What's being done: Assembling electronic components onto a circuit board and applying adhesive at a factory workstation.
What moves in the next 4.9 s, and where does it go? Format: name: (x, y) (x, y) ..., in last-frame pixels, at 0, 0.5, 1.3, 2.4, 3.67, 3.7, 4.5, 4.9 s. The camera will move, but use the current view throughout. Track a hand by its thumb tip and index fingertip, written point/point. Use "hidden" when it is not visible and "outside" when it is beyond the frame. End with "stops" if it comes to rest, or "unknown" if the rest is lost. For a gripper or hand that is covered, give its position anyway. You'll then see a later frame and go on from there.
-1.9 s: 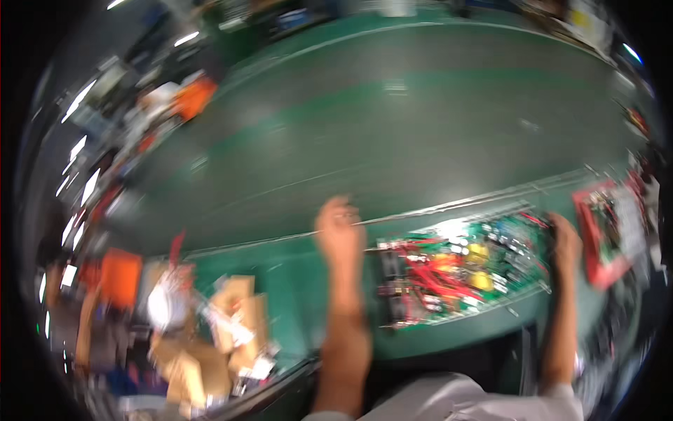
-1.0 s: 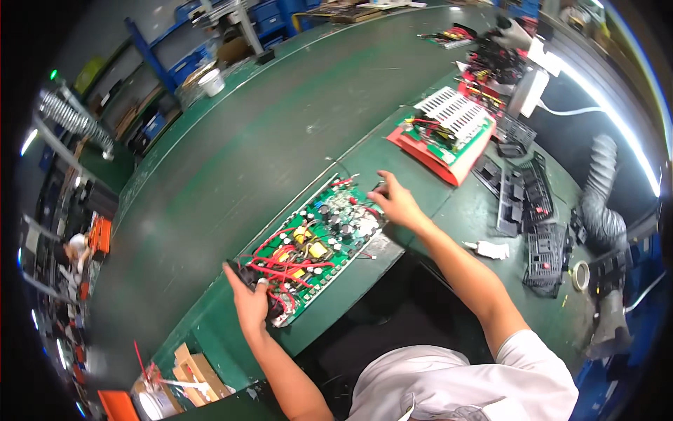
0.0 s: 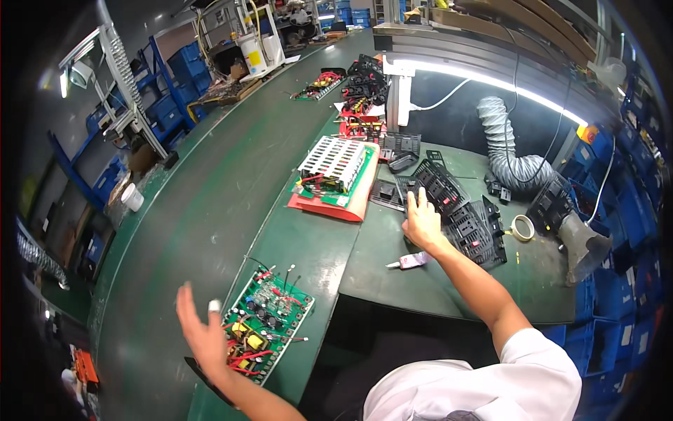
black socket panel with red switch: (414, 197) (279, 248) (263, 273) (270, 246) (264, 255) (264, 255) (273, 259) (272, 259)
left hand: (210, 309)/(186, 285) (267, 262)/(254, 237) (245, 257)/(225, 241) (257, 274)/(255, 263) (260, 272)/(258, 267) (261, 272)/(259, 268) (260, 304)/(263, 291) (262, 287)/(262, 278)
right hand: (407, 225)/(412, 194) (321, 274)/(298, 235) (284, 260)/(267, 266) (272, 261)/(267, 244) (283, 275)/(267, 248) (282, 275)/(267, 249) (266, 263)/(267, 256) (266, 264)/(266, 256)

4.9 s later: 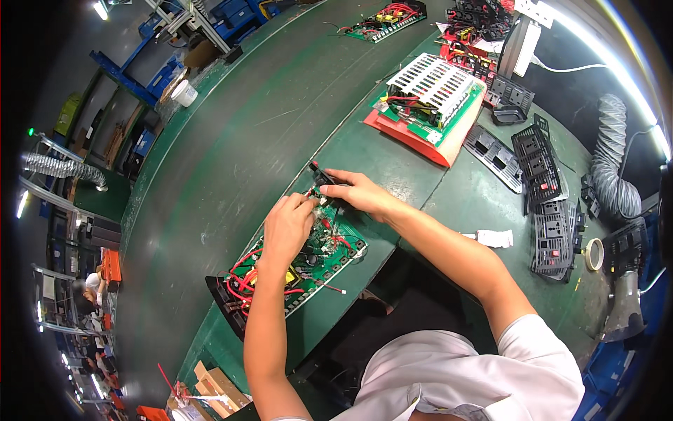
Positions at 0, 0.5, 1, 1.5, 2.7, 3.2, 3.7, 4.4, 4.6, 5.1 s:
left hand: (310, 214)/(314, 204) (324, 209)/(322, 199) (320, 208)/(319, 200) (322, 209)/(321, 200) (317, 209)/(318, 198) (322, 210)/(322, 200) (319, 215)/(317, 195) (316, 253)/(320, 239) (325, 264)/(333, 252) (339, 228)/(339, 218)
right hand: (322, 190)/(325, 176) (319, 185)/(323, 175) (320, 188)/(324, 170) (325, 193)/(328, 168) (322, 190)/(323, 171) (326, 192)/(326, 169) (324, 185)/(325, 170) (347, 226)/(346, 222) (356, 226)/(360, 224) (353, 246)/(356, 238)

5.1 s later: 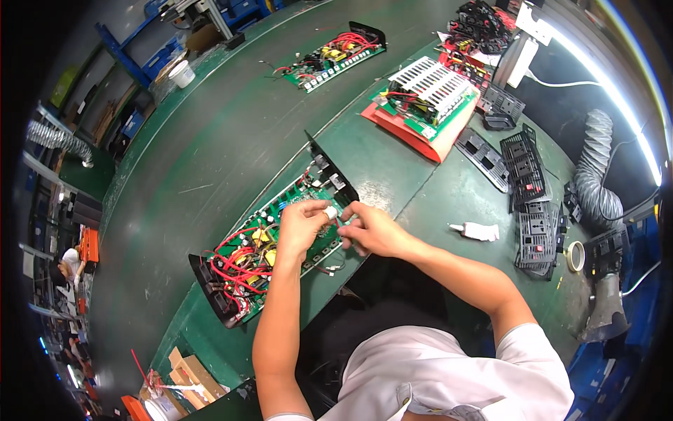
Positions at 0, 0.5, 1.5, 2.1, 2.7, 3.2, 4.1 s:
black socket panel with red switch: (331, 172) (331, 172) (331, 180) (330, 174) (331, 176) (335, 183) (324, 185)
left hand: (329, 214)/(329, 205) (335, 210)/(339, 211) (334, 210)/(334, 202) (334, 212)/(337, 203) (338, 209)/(336, 203) (326, 239)/(333, 216) (334, 229)/(336, 214)
right hand: (342, 232)/(345, 224) (352, 202)/(359, 176) (353, 202)/(339, 173) (355, 202)/(340, 174) (358, 207)/(340, 179) (344, 249)/(356, 240) (339, 226)/(347, 222)

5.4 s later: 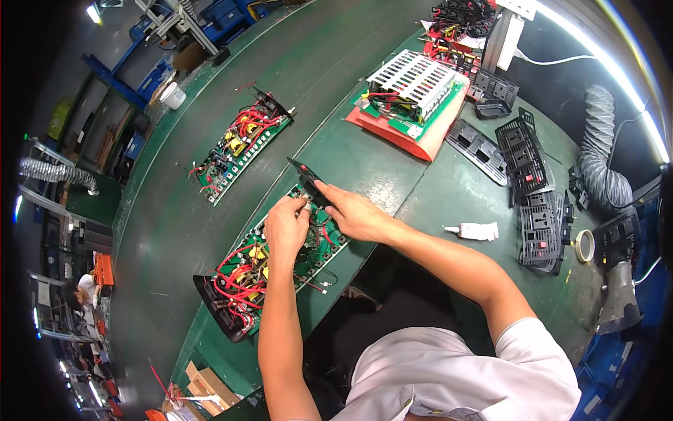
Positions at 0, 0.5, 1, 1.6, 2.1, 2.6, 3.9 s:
black socket panel with red switch: (314, 188) (316, 185) (319, 197) (299, 197) (299, 197) (299, 197) (322, 201)
left hand: (304, 209)/(302, 202) (306, 207)/(306, 199) (253, 232)/(252, 217) (302, 262)/(307, 246) (281, 225)/(287, 221) (305, 220)/(308, 207) (294, 195)/(293, 185)
right hand: (327, 208)/(318, 181) (328, 211)/(320, 182) (335, 217)/(330, 179) (313, 228)/(312, 237) (327, 205)/(317, 198) (310, 221)/(310, 214) (313, 195)/(297, 174)

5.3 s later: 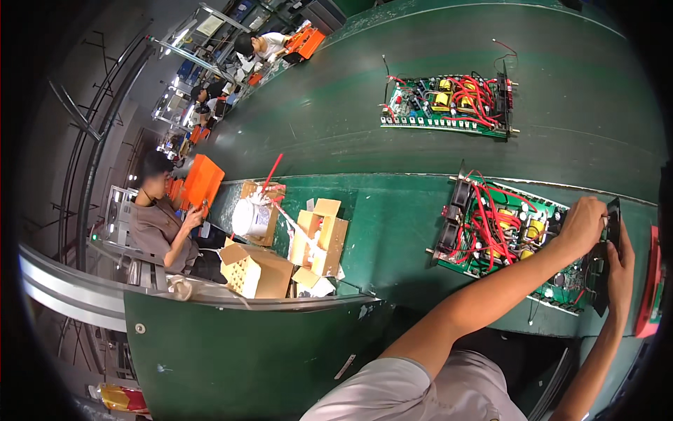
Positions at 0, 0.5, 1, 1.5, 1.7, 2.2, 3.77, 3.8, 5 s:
black socket panel with red switch: (604, 258) (608, 272) (605, 266) (605, 259) (605, 253) (603, 248) (604, 242) (604, 242) (601, 267)
green circuit board with red wires and black terminal plate: (447, 103) (447, 103) (447, 103) (447, 103) (447, 103) (447, 103) (447, 103) (447, 103) (339, 110)
left hand: (597, 219)/(600, 217) (612, 245)/(617, 228) (607, 245)/(610, 239) (592, 221)/(595, 214) (587, 219)/(592, 212) (588, 215)/(593, 207) (587, 212)/(590, 205) (587, 212)/(590, 205) (369, 101)/(360, 94)
right hand: (612, 248)/(617, 218) (622, 244)/(627, 225) (615, 243)/(614, 243) (603, 243)/(614, 218) (601, 240)/(610, 213) (599, 238)/(607, 210) (601, 237)/(607, 208) (601, 237)/(607, 208) (609, 256)/(616, 232)

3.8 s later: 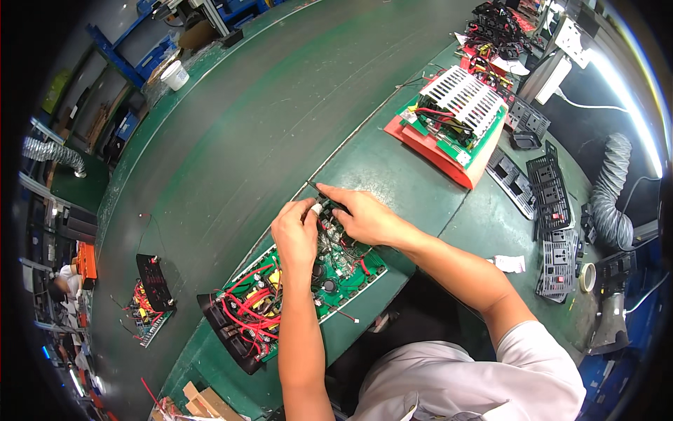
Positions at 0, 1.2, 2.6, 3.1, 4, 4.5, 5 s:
black socket panel with red switch: (343, 214) (380, 210) (360, 213) (368, 210) (390, 198) stops
green circuit board with red wires and black terminal plate: (148, 305) (143, 316) (201, 338) (200, 336) (213, 344) stops
left hand: (312, 210)/(310, 201) (149, 293)/(141, 292) (237, 382)/(221, 365) (250, 355)/(233, 340) (332, 267)/(329, 262) (272, 280)/(268, 278) (249, 270)/(247, 269)
right hand: (339, 211)/(322, 185) (375, 197)/(361, 174) (342, 191)/(330, 163) (354, 192)/(344, 167) (375, 257)/(384, 259) (330, 224)/(332, 218) (317, 213)/(313, 197)

